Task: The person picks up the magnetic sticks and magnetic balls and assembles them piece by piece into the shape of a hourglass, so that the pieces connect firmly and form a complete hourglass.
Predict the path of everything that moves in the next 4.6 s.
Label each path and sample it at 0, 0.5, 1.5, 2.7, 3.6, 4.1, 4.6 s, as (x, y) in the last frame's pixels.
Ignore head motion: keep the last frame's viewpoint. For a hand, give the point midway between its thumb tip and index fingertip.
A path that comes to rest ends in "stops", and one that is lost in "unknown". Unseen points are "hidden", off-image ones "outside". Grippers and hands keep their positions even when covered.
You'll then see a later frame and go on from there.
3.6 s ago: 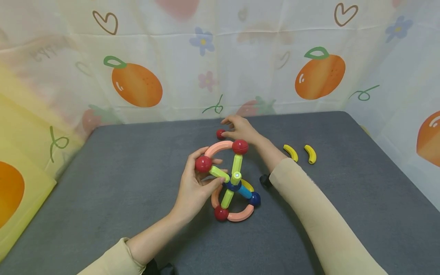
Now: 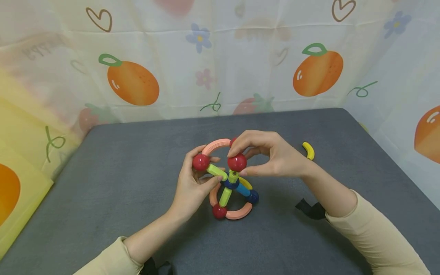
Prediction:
yellow curved magnetic stick: (290, 150) (290, 150) (290, 150) (290, 150) (290, 150) (289, 149) (280, 147)
right hand: (233, 166) (232, 172) (269, 136) (280, 142) (282, 149) (281, 149) (272, 147)

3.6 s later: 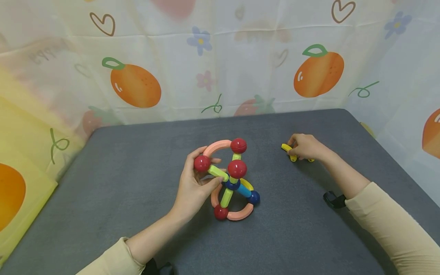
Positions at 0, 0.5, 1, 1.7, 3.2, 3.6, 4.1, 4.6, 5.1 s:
yellow curved magnetic stick: (290, 150) (289, 149) (280, 147) (268, 153) (253, 160) stops
right hand: (283, 150) (282, 149) (273, 148) (260, 152) (247, 156) (246, 155) stops

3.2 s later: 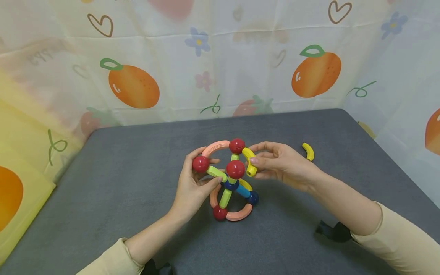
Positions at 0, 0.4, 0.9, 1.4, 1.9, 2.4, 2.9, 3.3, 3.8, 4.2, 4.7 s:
yellow curved magnetic stick: (251, 160) (250, 160) (249, 159) (248, 158) (249, 157) (250, 156) (249, 155) (249, 155) (248, 153) stops
left hand: (210, 164) (210, 164) (210, 164) (210, 164) (210, 164) (201, 154) (204, 150) (208, 148) stops
right hand: (246, 156) (244, 155) (244, 154) (243, 153) (243, 153) (243, 151) (243, 151) (242, 151) (243, 147) (244, 146) (249, 151)

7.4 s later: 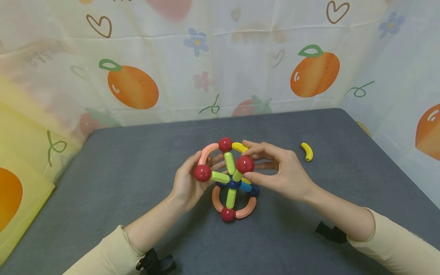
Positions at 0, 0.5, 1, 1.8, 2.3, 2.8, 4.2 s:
red magnetic ball: (245, 164) (250, 161) (252, 159) (254, 159) stops
right hand: (241, 167) (246, 164) (248, 161) (250, 162) (251, 159) (258, 147) (301, 151)

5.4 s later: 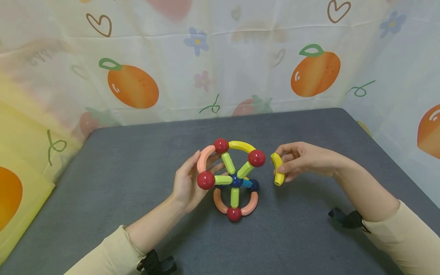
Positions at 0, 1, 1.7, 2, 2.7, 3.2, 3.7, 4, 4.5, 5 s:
yellow curved magnetic stick: (279, 168) (267, 183) (257, 184) (258, 183) (258, 184) (258, 181) (254, 182) (252, 184) (250, 183) (248, 183)
right hand: (272, 168) (261, 179) (250, 177) (252, 178) (253, 171) (250, 167) (249, 164) stops

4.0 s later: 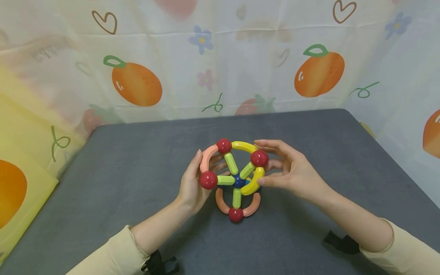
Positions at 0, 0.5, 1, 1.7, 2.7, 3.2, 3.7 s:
yellow curved magnetic stick: (255, 183) (253, 182) (251, 181) (242, 184) (241, 184) (244, 185) (250, 187)

